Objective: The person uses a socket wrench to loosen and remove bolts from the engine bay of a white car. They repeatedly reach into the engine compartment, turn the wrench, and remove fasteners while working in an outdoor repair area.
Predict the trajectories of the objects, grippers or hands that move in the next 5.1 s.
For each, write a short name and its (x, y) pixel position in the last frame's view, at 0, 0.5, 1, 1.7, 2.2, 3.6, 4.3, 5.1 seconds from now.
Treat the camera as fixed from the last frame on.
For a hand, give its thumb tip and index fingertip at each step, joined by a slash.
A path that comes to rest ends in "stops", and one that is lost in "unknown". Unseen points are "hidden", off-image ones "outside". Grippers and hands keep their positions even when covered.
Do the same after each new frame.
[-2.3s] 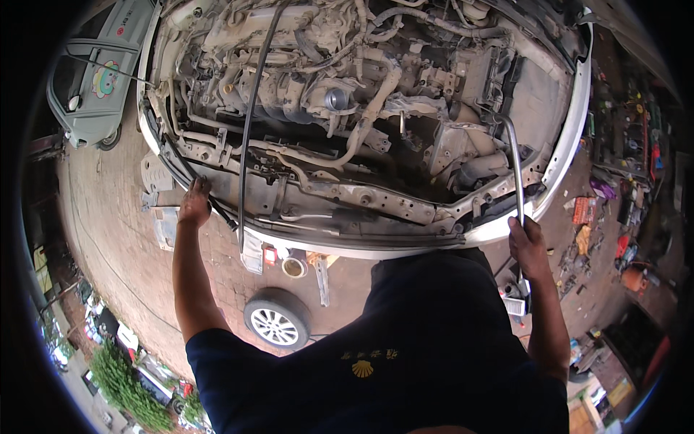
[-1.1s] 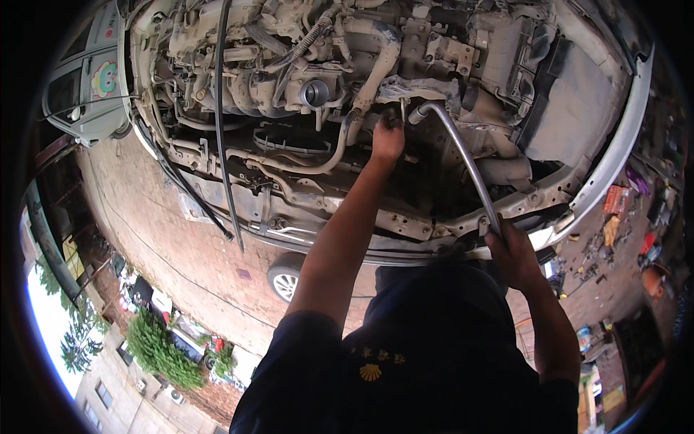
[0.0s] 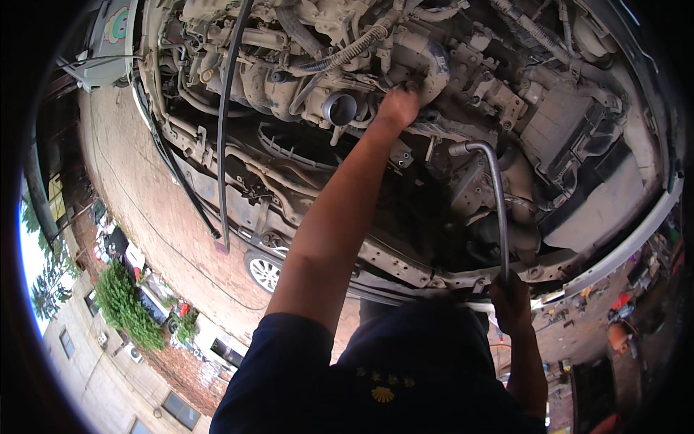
L-shaped metal socket wrench: (501, 212) (496, 221) (513, 227) (502, 219) (497, 221) (452, 265) (399, 193) (415, 187)
left hand: (411, 98)/(409, 90) (394, 94)/(393, 88) (378, 100)/(375, 93) (371, 109)/(365, 101) (359, 75)/(364, 83) (356, 237)/(356, 227) (372, 223)/(368, 210) (388, 186)/(379, 167)
right hand: (490, 288)/(496, 289) (482, 299)/(490, 297) (489, 303)/(496, 297) (482, 297)/(490, 295) (472, 294)/(477, 291) (441, 264)/(432, 280) (400, 169)/(396, 182) (412, 167)/(408, 179)

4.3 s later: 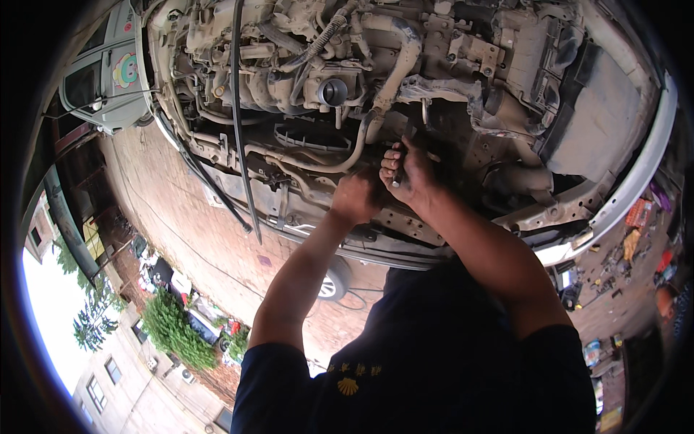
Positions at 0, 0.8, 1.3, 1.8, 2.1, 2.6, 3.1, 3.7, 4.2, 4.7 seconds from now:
L-shaped metal socket wrench: (402, 155) (419, 152) (439, 176) (456, 179) (476, 190) (474, 191) (485, 181) (619, 144) (625, 137) (618, 153)
left hand: (385, 190)/(380, 180) (397, 156)/(387, 141) (386, 136)/(369, 120) (408, 144)/(393, 129) (410, 124)/(384, 115) (401, 127)/(387, 116) (423, 137)/(418, 121) (393, 121)/(382, 102) (382, 116)/(383, 109) (378, 113)/(385, 114)
right hand: (401, 136)/(398, 147) (416, 134)/(413, 146) (432, 179)/(433, 194) (470, 226)/(475, 228) (486, 243)/(490, 245) (487, 246)/(492, 250) (501, 250)/(509, 248) (587, 217)/(595, 208) (602, 187)/(616, 179) (467, 152)/(471, 129)

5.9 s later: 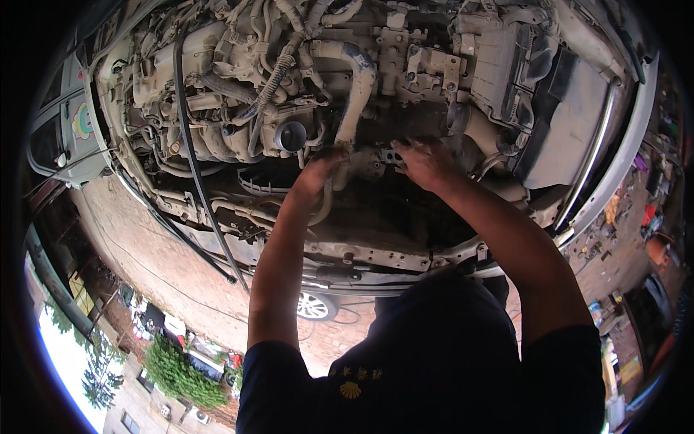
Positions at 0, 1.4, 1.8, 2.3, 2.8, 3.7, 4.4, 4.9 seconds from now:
L-shaped metal socket wrench: (592, 154) (592, 154) (592, 154) (588, 146) (526, 233) (366, 169) (355, 161) (359, 168)
left hand: (341, 153)/(348, 152) (401, 145)/(390, 131) (391, 136)/(374, 120) (404, 198)/(397, 174) (357, 234)/(356, 215) (382, 241)/(377, 230) (339, 206)/(338, 192) (347, 161)/(341, 144)
right hand: (403, 159)/(398, 144) (414, 233)/(417, 201) (533, 252)/(540, 243) (562, 192)/(577, 176) (512, 280)/(502, 280) (360, 162)/(360, 174) (348, 144)/(345, 155) (347, 149)/(339, 158)

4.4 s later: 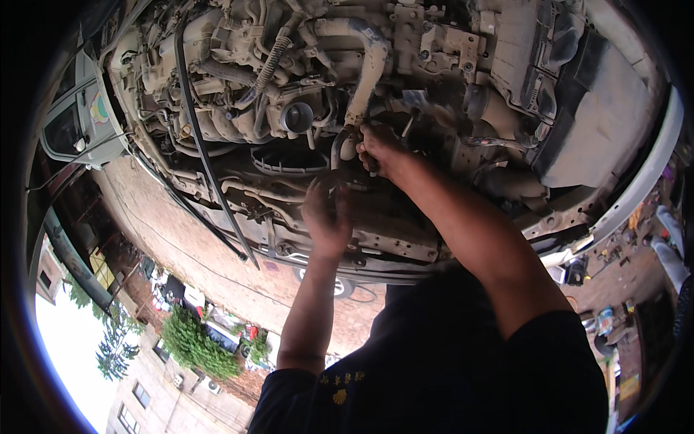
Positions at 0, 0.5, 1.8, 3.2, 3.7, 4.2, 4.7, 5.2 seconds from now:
L-shaped metal socket wrench: (367, 143) (371, 151) (371, 188) (331, 116) (327, 118) (335, 96) (313, 115) (313, 112)
left hand: (345, 191)/(345, 176) (358, 144)/(352, 125) (388, 161)/(365, 142) (364, 181)/(360, 154) (364, 181)/(362, 153) (369, 175)/(355, 144) (365, 180)/(354, 154) (353, 176)/(355, 148)
right hand: (361, 126)/(358, 136) (360, 131)/(352, 140) (379, 197)/(373, 202) (333, 114)/(326, 115) (327, 114)/(319, 120) (336, 87)/(329, 84) (319, 99)/(311, 103) (302, 101)/(302, 106)

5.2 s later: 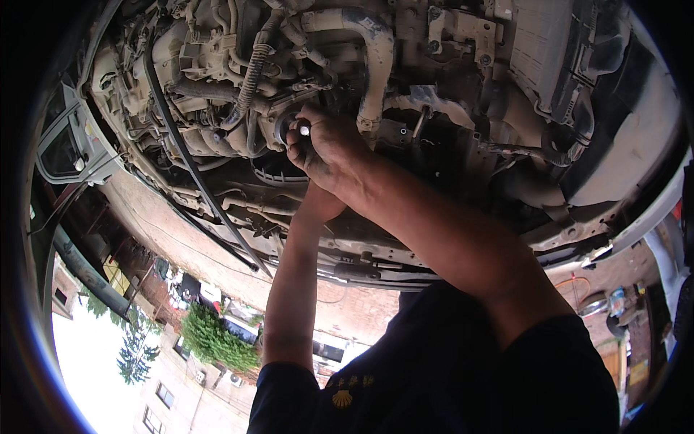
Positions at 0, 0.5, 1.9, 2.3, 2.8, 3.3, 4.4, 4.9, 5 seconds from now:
L-shaped metal socket wrench: (309, 127) (296, 124) (321, 122) (327, 151) (333, 132) (336, 125) (336, 109) (333, 121) (335, 121)
left hand: (361, 185)/(361, 154) (273, 153)/(284, 137) (312, 129)/(324, 137) (317, 167)/(335, 159) (326, 157)/(333, 138) (344, 135)/(344, 114) (350, 130)/(345, 124) (344, 148)/(335, 145) (338, 148)/(334, 148)
right hand: (296, 113)/(296, 119) (284, 113)/(287, 117) (306, 136)/(300, 141) (310, 168)/(306, 170) (350, 151)/(350, 165) (669, 248)/(683, 234) unknown

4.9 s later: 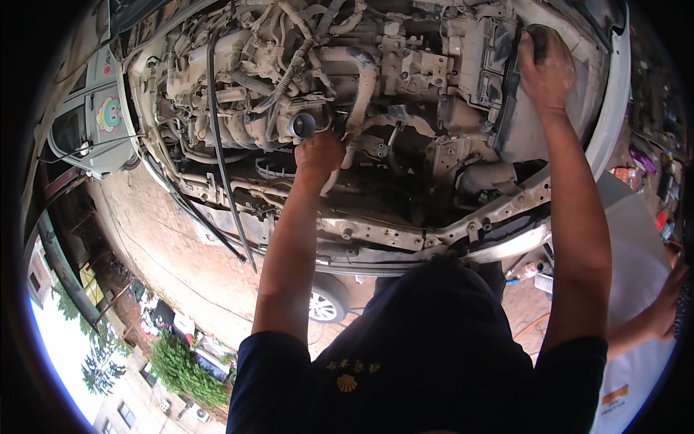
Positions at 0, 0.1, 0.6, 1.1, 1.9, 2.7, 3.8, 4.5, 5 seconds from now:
L-shaped metal socket wrench: (332, 126) (333, 126) (329, 128) (332, 142) (331, 150) (323, 127) (323, 115) hidden hidden
left hand: (338, 146)/(331, 145) (333, 146)/(330, 148) (327, 149)/(321, 150) (329, 160)/(325, 162) (329, 166)/(324, 165) (312, 149)/(311, 147) (313, 104)/(312, 99) (319, 97)/(318, 91) (324, 99)/(322, 92)
right hand: (526, 34)/(530, 31) (526, 33)/(528, 30) (525, 35)/(529, 30) (527, 27)/(530, 22) (533, 39)/(539, 33) (533, 40)/(541, 31) (586, 42)/(585, 31) (531, 56)/(556, 45) (527, 49)/(541, 44)

